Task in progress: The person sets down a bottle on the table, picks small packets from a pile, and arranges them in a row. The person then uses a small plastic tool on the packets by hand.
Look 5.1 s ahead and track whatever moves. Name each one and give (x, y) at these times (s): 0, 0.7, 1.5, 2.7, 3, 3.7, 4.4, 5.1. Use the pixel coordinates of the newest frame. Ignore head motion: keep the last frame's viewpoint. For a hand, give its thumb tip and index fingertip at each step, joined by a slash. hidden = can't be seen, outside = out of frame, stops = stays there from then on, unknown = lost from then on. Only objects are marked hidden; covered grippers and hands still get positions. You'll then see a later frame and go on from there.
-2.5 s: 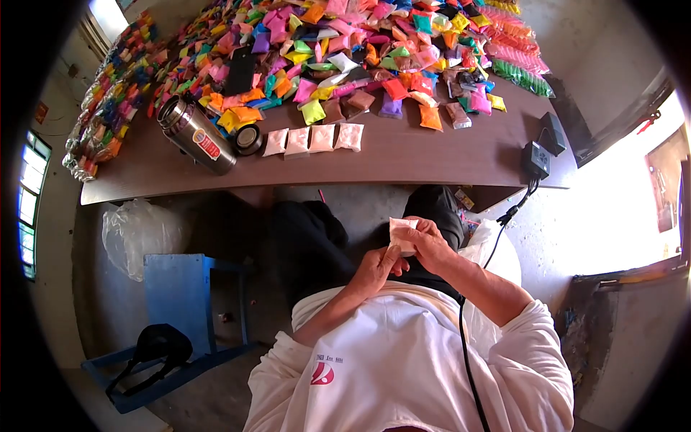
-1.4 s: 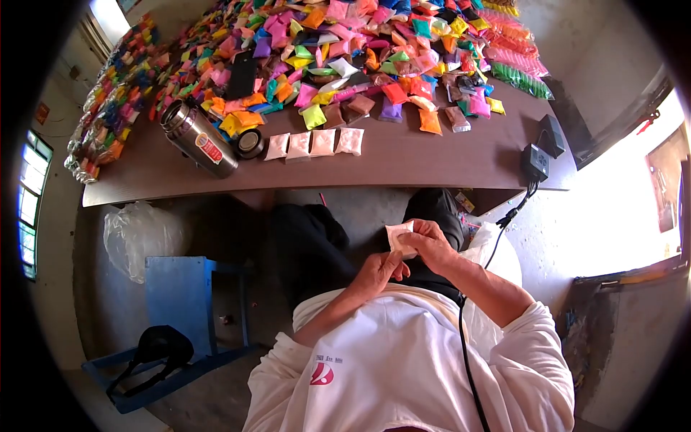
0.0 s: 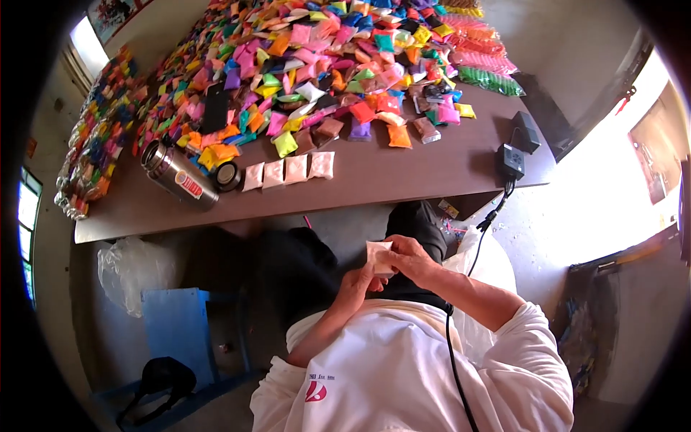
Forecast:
pale peach packet: (379, 257) (380, 258) (367, 194) (365, 186) (365, 186) (361, 189) (366, 194) (360, 180)
pink plastic tool: hidden hidden hidden (364, 187) (372, 165) (369, 160) (367, 162) (362, 161)
left hand: (370, 266)/(381, 283) (373, 269)/(385, 277) (364, 200)/(372, 227) (362, 194)/(370, 221) (363, 192)/(366, 221) (359, 195)/(361, 226) (366, 199)/(369, 231) (342, 194)/(365, 216)
right hand: (381, 253)/(379, 252) (380, 254)/(376, 253) (371, 88)/(368, 84) (376, 185)/(385, 187) (384, 167)/(390, 167) (378, 161)/(386, 162) (378, 162)/(381, 164) (364, 164)/(365, 170)

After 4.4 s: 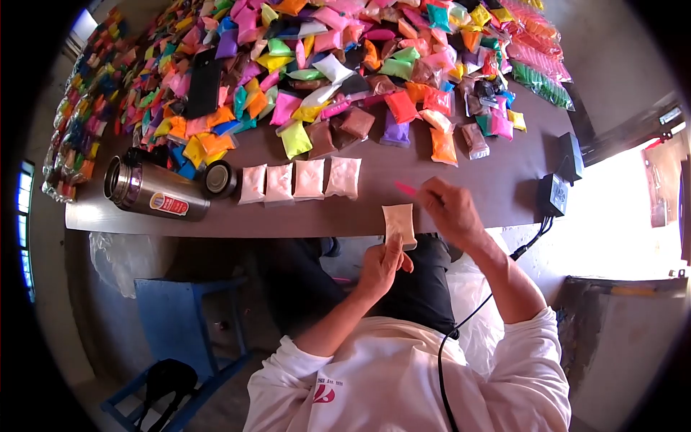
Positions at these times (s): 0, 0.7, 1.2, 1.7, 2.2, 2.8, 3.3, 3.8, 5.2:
pale peach packet: (398, 225) (396, 215) (405, 215) (409, 216) (407, 217) (405, 217) (405, 216) (401, 216) (418, 221)
pink plastic tool: (407, 189) (402, 188) (422, 190) (417, 211) (407, 218) (407, 202) (408, 215) (396, 218) (416, 194)
left hand: (398, 234)/(396, 270) (370, 228)/(396, 261) (395, 224)/(404, 251) (403, 229)/(412, 256) (402, 230)/(409, 257) (401, 230)/(404, 258) (398, 228)/(402, 258) (396, 230)/(404, 259) (383, 225)/(391, 258)
right hand: (423, 194)/(424, 195) (405, 196)/(403, 200) (432, 200)/(425, 192) (433, 211)/(438, 214) (424, 218)/(432, 220) (421, 202)/(429, 205) (423, 214)/(431, 216) (411, 219)/(424, 219) (422, 200)/(431, 207)

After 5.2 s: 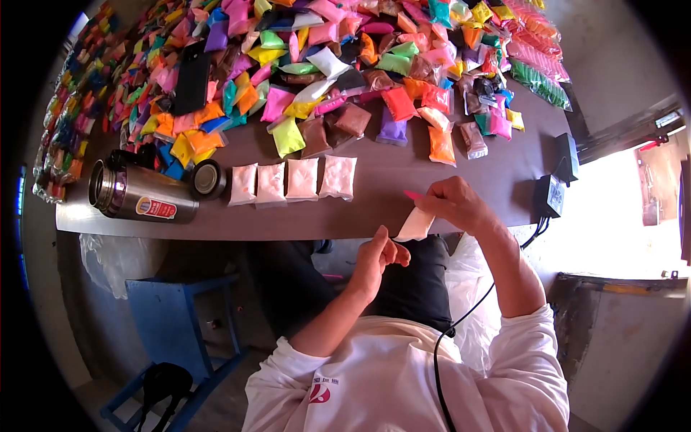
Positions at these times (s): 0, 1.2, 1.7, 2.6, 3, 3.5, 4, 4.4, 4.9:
pale peach packet: (416, 224) (385, 219) (386, 216) (393, 209) (393, 207) (386, 215) (389, 213) (387, 208) (370, 176)
pink plastic tool: (413, 195) (395, 211) (389, 213) (401, 197) (396, 201) (387, 205) (399, 174) (400, 205) (384, 169)
left hand: (379, 228)/(388, 261) (378, 225)/(393, 253) (383, 227)/(394, 258) (389, 221)/(392, 259) (388, 221)/(394, 257) (385, 218)/(394, 255) (388, 218)/(392, 258) (387, 221)/(396, 255) (350, 251)/(354, 271)
right hand: (420, 203)/(429, 209) (410, 217)/(417, 217) (405, 213)/(411, 211) (412, 203)/(419, 204) (412, 203)/(416, 202) (403, 203)/(408, 199) (407, 186)/(415, 187) (402, 211)/(408, 195) (384, 174)/(382, 161)

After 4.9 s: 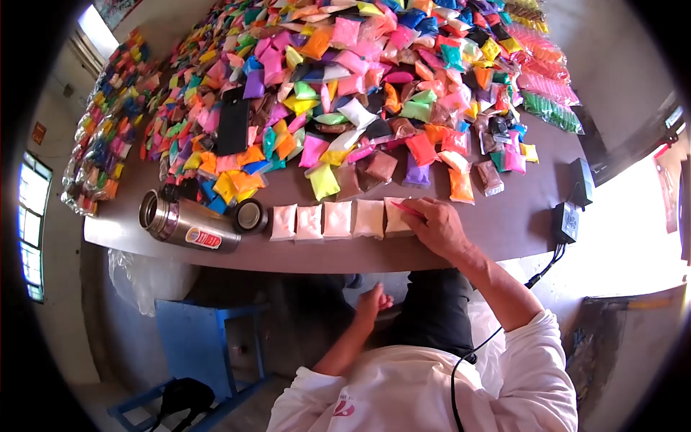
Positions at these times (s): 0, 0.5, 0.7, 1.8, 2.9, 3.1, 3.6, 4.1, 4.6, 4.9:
pink plastic tool: (409, 211) (457, 148) (461, 144) (425, 141) (459, 135) (465, 175) (441, 262) (450, 257) (446, 256) (448, 251)
pale peach packet: hidden hidden hidden hidden (438, 146) (448, 190) (428, 286) (428, 273) (438, 278) (440, 279)
small light orange packet: (455, 161) (452, 159) (453, 151) (488, 149) stops
left hand: (379, 284)/(382, 302) (371, 281)/(373, 294) (370, 283)/(371, 295) (370, 285)/(372, 294) (377, 284)/(377, 292) (378, 283)/(381, 294) (410, 275)/(429, 281) (413, 277)/(432, 290) (435, 293)/(440, 298) (439, 293)/(442, 299)
right hand: (409, 215)/(407, 204) (455, 166)/(464, 165) (459, 159)/(465, 162) (432, 152)/(442, 152) (452, 149)/(455, 151) (460, 191)/(459, 186) (437, 284)/(434, 275) (446, 277)/(438, 269) (441, 278)/(435, 274) (441, 267)/(436, 269)

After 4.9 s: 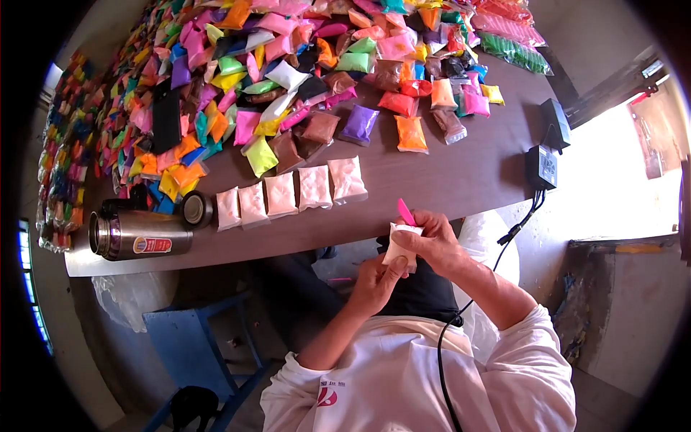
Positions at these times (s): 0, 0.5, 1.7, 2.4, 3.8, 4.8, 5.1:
pink plastic tool: (406, 213) (423, 201) (414, 220) (418, 216) (416, 223) (426, 225) (420, 230)
pale peach packet: (402, 245) (390, 238) (394, 240) (397, 241) (403, 246) (406, 247) (401, 243)
left hand: (404, 261)/(409, 267) (379, 252)/(396, 271) (393, 256)/(406, 276) (400, 259)/(414, 278) (399, 265)/(416, 280) (409, 268)/(421, 287) (405, 266)/(415, 287)
right hand: (398, 233)/(395, 234) (421, 207)/(405, 214) (405, 234)/(399, 234) (403, 228)/(397, 235) (409, 248)/(409, 261) (413, 237)/(405, 247) (408, 249)/(405, 267)

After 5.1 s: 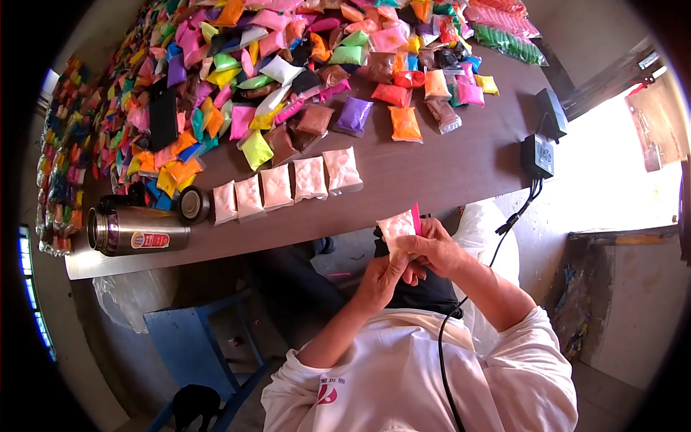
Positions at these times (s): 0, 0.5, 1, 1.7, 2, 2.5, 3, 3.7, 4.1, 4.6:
pink plastic tool: (416, 218) (414, 220) (414, 215) (416, 215) (421, 222) (420, 219) (429, 228) (431, 220) (422, 222) (426, 217)
pale peach packet: (397, 231) (395, 230) (396, 227) (398, 231) (400, 233) (407, 241) (411, 244) (410, 241) (404, 239) (402, 239)
left hand: (401, 255)/(413, 276) (397, 253)/(415, 273) (400, 251)/(409, 274) (404, 254)/(417, 275) (403, 256)/(418, 274) (398, 256)/(416, 278) (393, 255)/(422, 261) (402, 256)/(410, 278) (392, 249)/(406, 277) (384, 245)/(400, 279)
right hand: (404, 237)/(402, 256) (400, 239)/(400, 260) (399, 233)/(398, 252) (404, 229)/(401, 248) (408, 240)/(403, 260) (423, 241)/(391, 234) (405, 250)/(402, 250) (409, 235)/(405, 243) (410, 237)/(400, 251) (422, 233)/(391, 235)

